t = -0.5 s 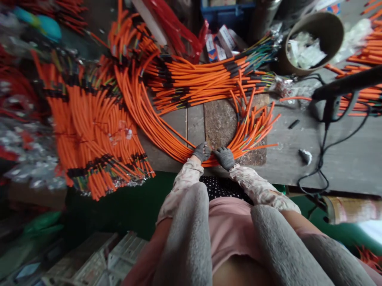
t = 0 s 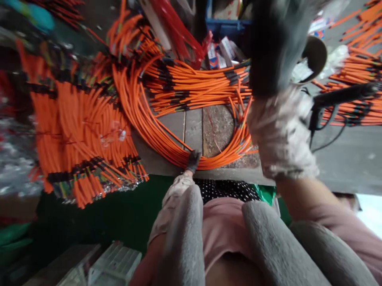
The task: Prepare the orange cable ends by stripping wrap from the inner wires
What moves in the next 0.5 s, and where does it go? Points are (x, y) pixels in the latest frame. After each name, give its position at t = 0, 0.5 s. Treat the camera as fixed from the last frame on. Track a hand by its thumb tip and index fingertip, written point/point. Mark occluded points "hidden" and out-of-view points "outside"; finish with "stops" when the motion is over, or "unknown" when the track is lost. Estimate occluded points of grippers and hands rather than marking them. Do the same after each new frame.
left hand: (203, 154)/(202, 154) (224, 164)/(217, 158)

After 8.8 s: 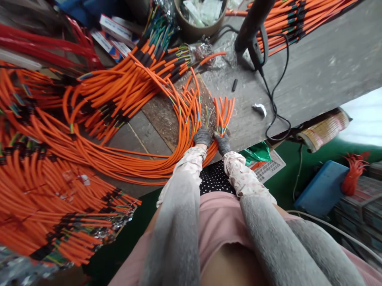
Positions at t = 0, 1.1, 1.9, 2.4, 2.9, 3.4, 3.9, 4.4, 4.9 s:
right hand: (214, 132)/(217, 133) (209, 128)/(212, 129) (208, 133)/(209, 132) (199, 147)/(202, 144) (212, 134)/(216, 135) (210, 133)/(211, 131) (209, 135)/(211, 134) stops

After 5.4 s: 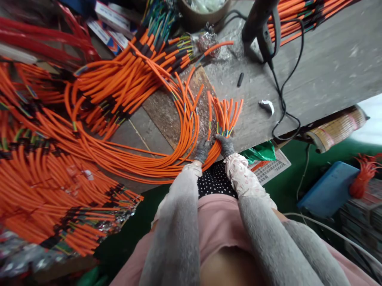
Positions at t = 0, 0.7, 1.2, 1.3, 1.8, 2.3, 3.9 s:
bundle of long orange cables: (161, 167) (159, 169) (160, 170) (160, 168) (159, 168) (160, 169) (149, 174)
left hand: (209, 141)/(211, 139) (198, 135)/(197, 128) (209, 143)/(210, 145) (205, 141)/(206, 141) (198, 138)/(200, 138) (203, 140)/(205, 141) unknown
right hand: (214, 136)/(218, 136) (211, 137)/(215, 133) (212, 135)/(214, 132) (212, 137)/(214, 132) (209, 138)/(213, 132) (210, 138)/(211, 131) (194, 138)/(200, 134)

